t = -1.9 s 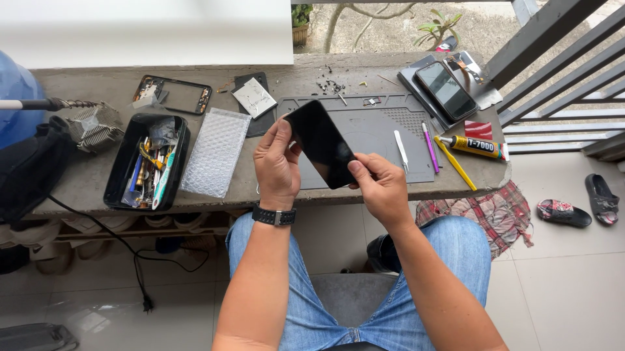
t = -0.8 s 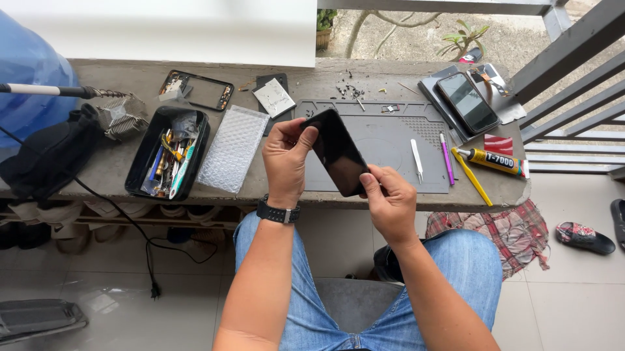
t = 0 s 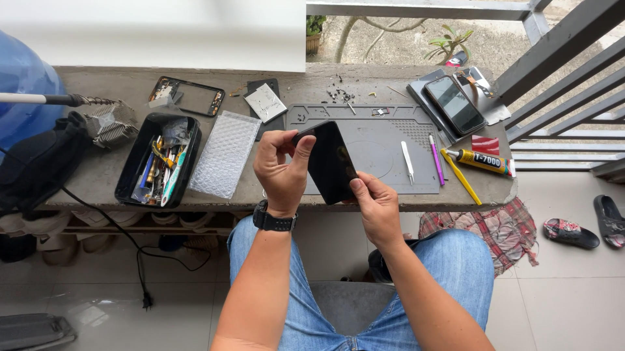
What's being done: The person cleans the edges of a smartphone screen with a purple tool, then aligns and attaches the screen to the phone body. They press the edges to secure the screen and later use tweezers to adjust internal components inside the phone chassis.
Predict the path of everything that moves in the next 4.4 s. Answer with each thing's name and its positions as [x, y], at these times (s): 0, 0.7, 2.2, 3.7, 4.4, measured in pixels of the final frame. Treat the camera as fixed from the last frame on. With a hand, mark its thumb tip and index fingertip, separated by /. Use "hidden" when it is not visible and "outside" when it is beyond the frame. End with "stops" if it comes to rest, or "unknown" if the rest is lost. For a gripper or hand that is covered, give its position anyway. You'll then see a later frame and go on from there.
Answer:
black smartphone with open back: [329, 161] [333, 158] [343, 157] [322, 165] [333, 152]
left hand: [310, 137]/[296, 134] [252, 130]/[276, 150] [267, 131]/[277, 134] [270, 129]/[281, 133] [321, 148]/[311, 133]
right hand: [357, 180]/[349, 175] [365, 176]/[357, 170] [371, 177]/[364, 170] [354, 182]/[349, 175] [359, 177]/[357, 167]

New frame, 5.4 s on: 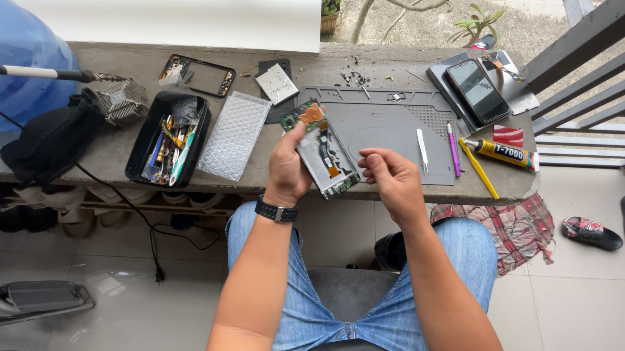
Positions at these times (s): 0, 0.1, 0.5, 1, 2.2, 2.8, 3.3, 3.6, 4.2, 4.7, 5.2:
black smartphone with open back: [321, 149] [330, 156] [335, 166] [357, 149] [365, 160] [372, 162] [344, 130] [348, 129] [349, 126] [342, 132] [345, 129]
straight silver tweezers: [422, 150] [422, 150] [422, 150] [422, 150] [422, 150] [422, 150] [422, 150] [422, 150] [422, 150] [426, 142] [434, 141]
left hand: [300, 121]/[315, 108] [316, 128]/[331, 122] [336, 136]/[339, 138] [349, 154]/[354, 131] [361, 155]/[369, 140] [369, 164]/[374, 139] [349, 161]/[332, 108] [348, 158]/[332, 107] [347, 156]/[330, 108] [351, 155]/[329, 108] [356, 155]/[331, 113]
right hand: [372, 153]/[361, 153] [361, 162]/[353, 158] [356, 172]/[352, 166] [379, 159]/[377, 153] [378, 152]/[384, 142] [378, 148]/[386, 141] [384, 156]/[379, 152] [379, 161]/[379, 152] [379, 160]/[378, 153] [405, 158]/[413, 148] [403, 152]/[408, 146]

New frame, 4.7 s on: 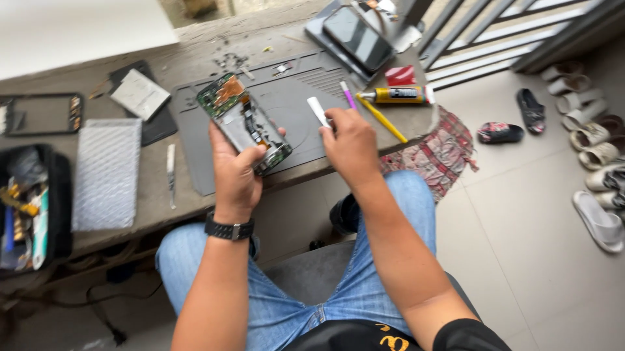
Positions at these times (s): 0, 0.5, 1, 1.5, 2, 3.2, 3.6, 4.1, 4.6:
black smartphone with open back: [244, 124] [246, 121] [243, 118] [242, 117] [240, 115] [233, 119] stops
straight silver tweezers: [321, 116] [320, 121] [313, 130] [308, 134] [301, 136] [282, 146] [283, 143] [276, 149] [271, 151]
left hand: [264, 146]/[219, 102] [268, 144]/[224, 107] [267, 145]/[222, 103] [266, 144]/[222, 103] [271, 140]/[219, 103] [268, 130]/[213, 105] [264, 129]/[211, 105] [268, 128]/[208, 107] [264, 134]/[209, 111]
right hand: [322, 128]/[326, 116] [313, 126]/[317, 117] [306, 130]/[312, 126] [301, 132]/[308, 129] [299, 133]/[306, 130] [286, 142]/[293, 134] [292, 136]/[296, 134] [283, 144]/[287, 140] [278, 145]/[282, 141]

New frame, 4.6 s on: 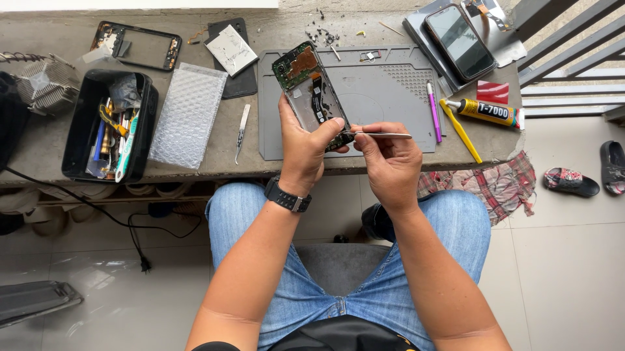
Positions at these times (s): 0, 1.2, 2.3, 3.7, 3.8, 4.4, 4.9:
left hand: [342, 117]/[293, 82] [338, 119]/[296, 80] [338, 128]/[296, 77] stops

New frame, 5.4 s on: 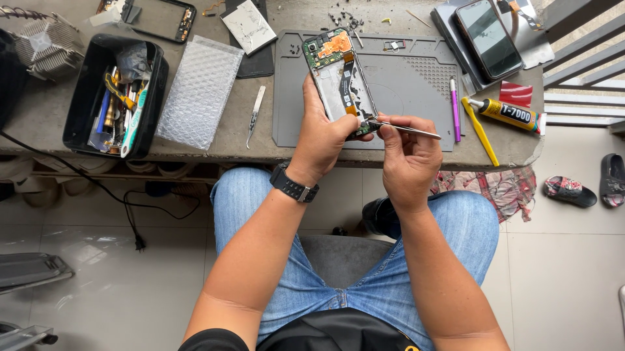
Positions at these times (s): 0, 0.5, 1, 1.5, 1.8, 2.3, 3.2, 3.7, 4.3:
straight silver tweezers: [406, 129] [408, 129] [408, 129] [410, 131] [409, 129] [411, 129] [437, 124] [416, 124] [410, 127]
right hand: [385, 123]/[392, 120] [389, 123]/[398, 123] [388, 124]/[397, 122] [389, 123]/[398, 123] [389, 123]/[399, 123] [392, 123]/[400, 123] [431, 119]/[423, 117] [394, 121]/[393, 118] [384, 122]/[387, 118]

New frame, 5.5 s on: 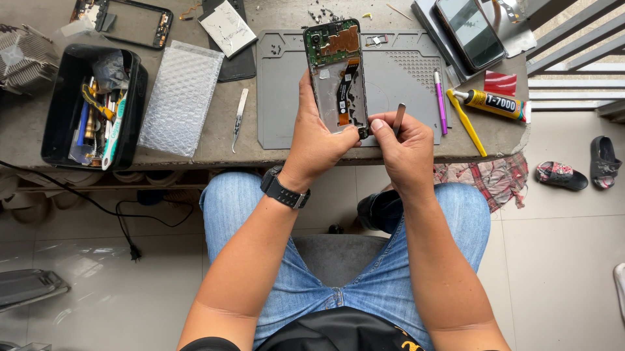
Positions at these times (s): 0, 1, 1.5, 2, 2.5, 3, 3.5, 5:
straight silver tweezers: [396, 124] [398, 123] [399, 124] [398, 122] [398, 122] [396, 123] [398, 124] [418, 110]
left hand: [352, 128]/[324, 60] [354, 127]/[330, 63] [354, 128]/[325, 69] [356, 131]/[328, 67] [355, 129]/[325, 66] [354, 130]/[325, 66] [351, 133]/[325, 68] [351, 129]/[328, 75]
right hand: [376, 121]/[369, 120] [373, 123]/[371, 126] [375, 120]/[373, 118] [375, 118]/[376, 122] [378, 115]/[373, 121] [372, 119]/[373, 120] [373, 120]/[374, 119] [418, 102]/[403, 99]

